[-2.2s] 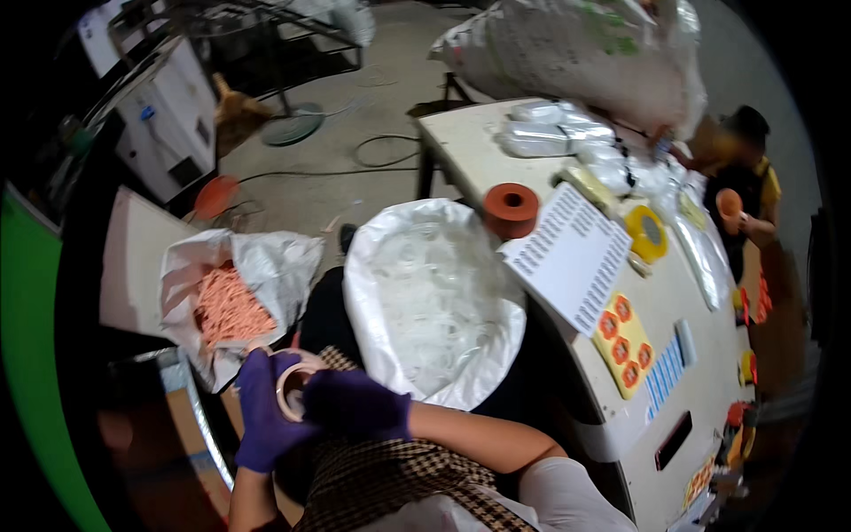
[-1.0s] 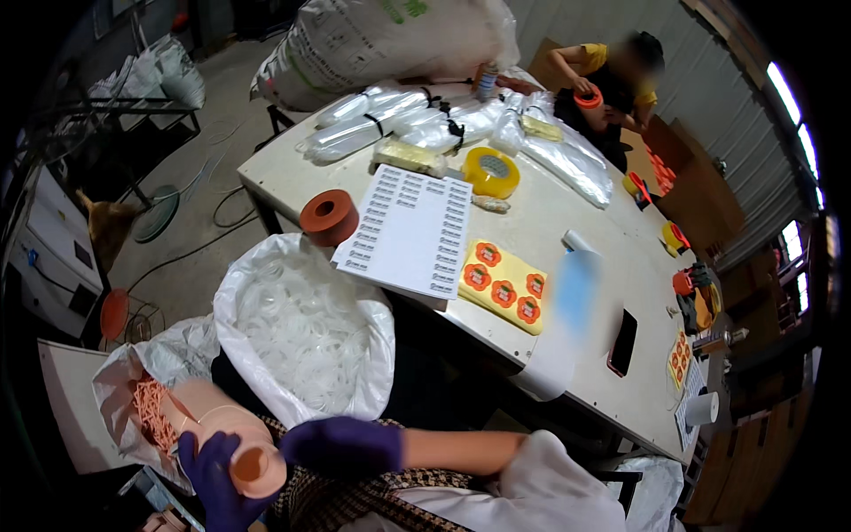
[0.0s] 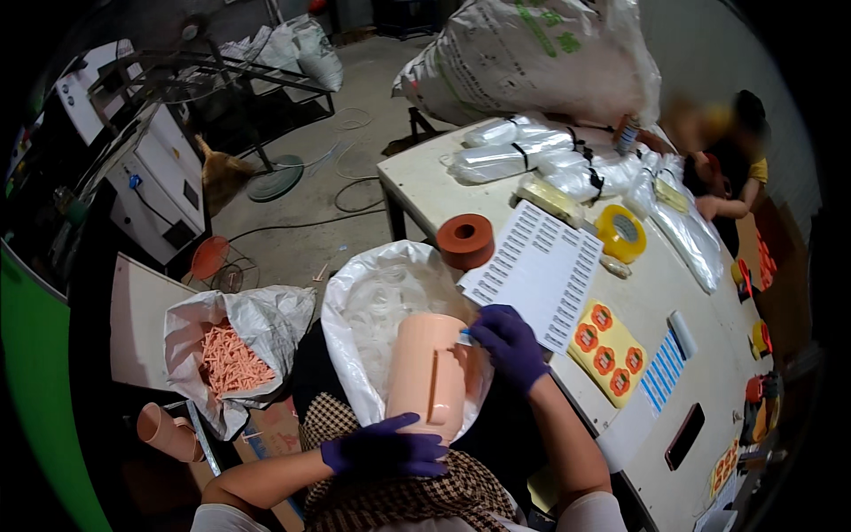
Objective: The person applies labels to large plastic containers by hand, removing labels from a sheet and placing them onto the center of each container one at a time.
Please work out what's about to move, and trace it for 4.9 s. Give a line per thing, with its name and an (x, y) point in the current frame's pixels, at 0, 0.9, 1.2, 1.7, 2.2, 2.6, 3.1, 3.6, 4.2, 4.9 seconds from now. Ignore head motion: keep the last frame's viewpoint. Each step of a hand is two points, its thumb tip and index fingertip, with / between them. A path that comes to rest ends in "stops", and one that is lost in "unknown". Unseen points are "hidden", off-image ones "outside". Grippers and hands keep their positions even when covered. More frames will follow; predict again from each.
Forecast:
pink plastic jug with handle: (427, 379) (377, 366) (401, 322) (517, 270) (532, 268) (525, 267) (411, 353) (424, 410) (424, 412) (415, 391)
small knife with tape-wrapped handle: (614, 266) (612, 263) (603, 261) (576, 260) (586, 260) hidden hidden hidden hidden hidden
left hand: (413, 444)/(439, 444) (353, 400)/(333, 374) (414, 351)/(375, 323) (553, 270)/(516, 243) (571, 258)/(536, 233) (561, 263)/(529, 236) (407, 256)/(409, 251) (403, 324)/(396, 342) (397, 329)/(413, 322) (450, 328)/(472, 308)
right hand: (480, 333)/(482, 330) (612, 271)/(611, 252) (607, 273)/(606, 262) (574, 268)/(576, 258) (588, 266)/(588, 252) (570, 261)/(573, 259) (609, 266)/(611, 243) (428, 417)/(410, 403) (472, 423)/(451, 389) (626, 404)/(634, 387)

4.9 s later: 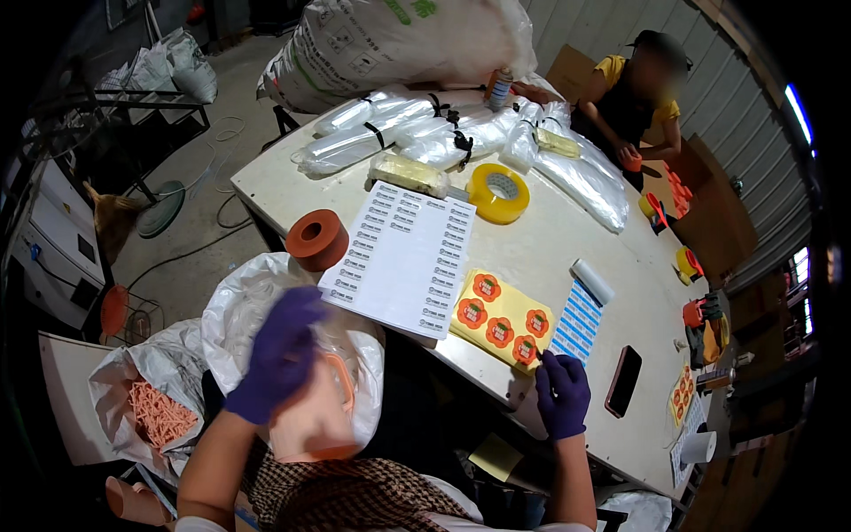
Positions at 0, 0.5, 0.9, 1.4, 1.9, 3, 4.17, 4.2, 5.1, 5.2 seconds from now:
pink plastic jug with handle: (314, 403) (297, 376) (297, 376) (297, 376) (297, 376) (290, 408) hidden hidden (360, 391) (360, 391)
pink plastic jug with handle: (134, 503) (134, 503) (134, 503) (134, 503) (134, 503) (134, 503) (139, 509) (140, 511) (188, 457) (185, 467)
orange flower-shaped sticker: (537, 322) (537, 322) (537, 322) (539, 316) (517, 310) (296, 389) hidden hidden hidden hidden
left hand: (312, 339)/(327, 314) (498, 361)/(515, 338) (494, 359)/(517, 339) (504, 358)/(528, 339) (474, 360)/(487, 344) (312, 377)/(296, 362) (156, 516)/(147, 518) (156, 517)/(150, 521) (230, 476)/(157, 445) (239, 472)/(178, 433)
right hand: (540, 371)/(544, 352) (539, 346)/(545, 330) (545, 351)/(547, 341) (546, 345)/(543, 326) (541, 349)/(541, 326) (336, 409)/(320, 389) (451, 312)/(462, 284) (455, 308)/(465, 280) (241, 475)/(213, 404) (244, 492)/(196, 428)

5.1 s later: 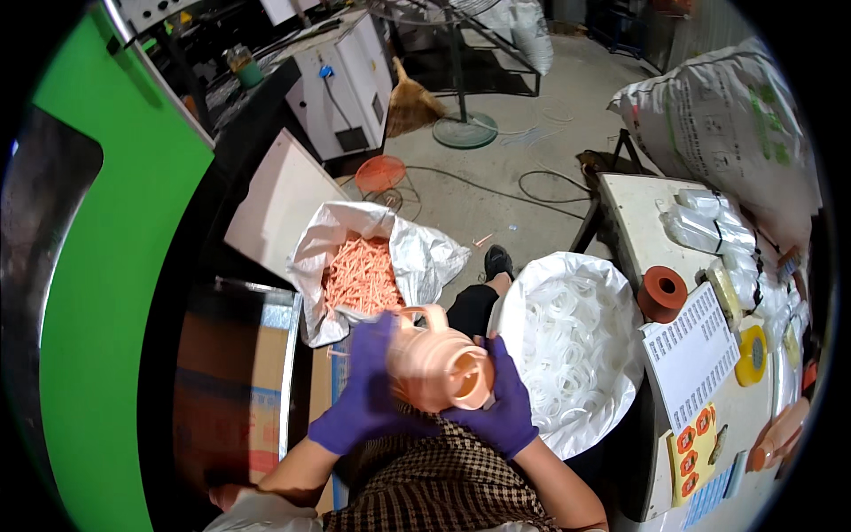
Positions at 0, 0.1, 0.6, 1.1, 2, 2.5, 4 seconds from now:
pink plastic jug with handle: (436, 364) (423, 369) (405, 370) (313, 238) (411, 360) (444, 364) (582, 397)
left hand: (432, 399)/(391, 321) (444, 402)/(434, 333) (442, 407)/(431, 355) (315, 261)/(227, 216) (439, 388)/(429, 340) (460, 405)/(462, 372) (504, 449)/(523, 470)
right hand: (449, 409)/(490, 338) (437, 423)/(466, 347) (433, 408)/(430, 393) (567, 348)/(569, 335) (435, 406)/(430, 386) (424, 396)/(420, 385) (684, 505)/(695, 501)

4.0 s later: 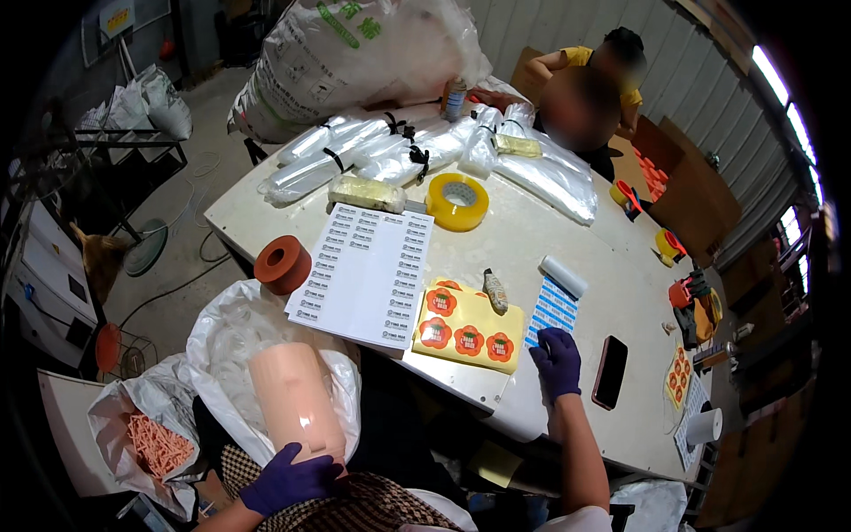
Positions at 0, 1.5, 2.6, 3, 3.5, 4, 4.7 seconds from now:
pink plastic jug with handle: (298, 403) (213, 392) (208, 426) (243, 464) (244, 465) (264, 398) (264, 398)
small knife with tape-wrapped handle: (495, 291) (491, 284) hidden hidden (261, 455) (359, 424) hidden
small clear label with black text: hidden hidden hidden (276, 444) (265, 447) (269, 404) hidden
left hand: (317, 479)/(345, 479) (226, 444)/(202, 422) (193, 350)/(203, 327) (212, 385)/(227, 376) (210, 394)/(222, 384) (242, 360)/(243, 334) (406, 396)/(411, 373)
right hand: (539, 348)/(545, 334) (481, 281)/(491, 262) (391, 245)/(390, 228) (281, 465)/(251, 455) (283, 464)/(242, 451) (362, 438)/(354, 410) (476, 319)/(478, 308)

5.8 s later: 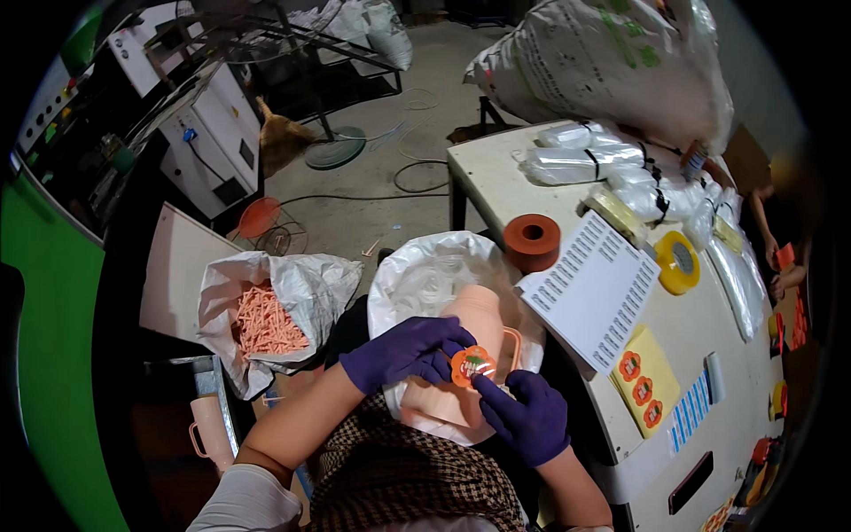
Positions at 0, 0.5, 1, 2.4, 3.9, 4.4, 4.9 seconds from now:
pink plastic jug with handle: (211, 430) (211, 430) (211, 430) (198, 427) (243, 401) (216, 337) (214, 368)
orange flower-shaped sticker: (472, 367) (456, 348) (464, 348) hidden hidden hidden hidden
left hand: (456, 339)/(471, 347) (458, 340)/(448, 340) (439, 354)/(431, 342) (197, 448)/(191, 447) (342, 411)/(313, 385) (230, 327)/(176, 297) (249, 382)/(179, 353)
right hand: (490, 405)/(481, 379) (470, 381)/(463, 357) (607, 393)/(630, 361) (601, 334)/(604, 307) (343, 432)/(341, 414) (318, 372)/(305, 344) (430, 348)/(428, 327)

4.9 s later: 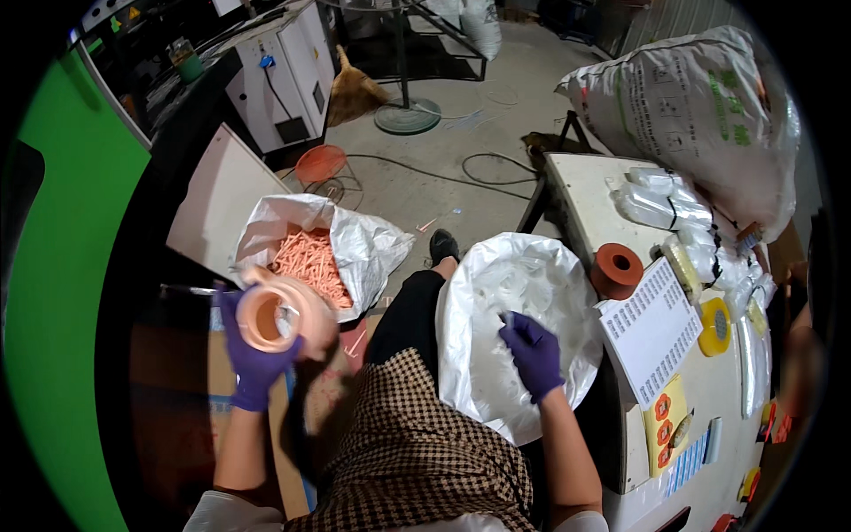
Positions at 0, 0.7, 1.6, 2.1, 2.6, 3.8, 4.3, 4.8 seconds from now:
pink plastic jug with handle: (286, 317) (339, 370) (452, 367) (540, 382) (524, 380) (549, 392) (548, 405) (537, 398)
small blue label: hidden hidden hidden (662, 475) (602, 384) hidden hidden hidden
translucent white plastic ring: (507, 321) (390, 385) hidden hidden hidden hidden hidden hidden
left hand: (301, 335)/(222, 284) (386, 389)/(365, 341) (420, 423)/(414, 382) (457, 441)/(473, 432) (452, 398)/(481, 412) (485, 276)/(500, 275) (508, 333)/(521, 314) (508, 292)/(528, 311)
right hand: (498, 341)/(499, 319) (392, 411)/(394, 394) (481, 447)/(474, 430) (657, 483)/(667, 481) (590, 407)/(600, 402) (572, 426)/(574, 408) (662, 399)/(671, 397) (697, 418)/(669, 406)

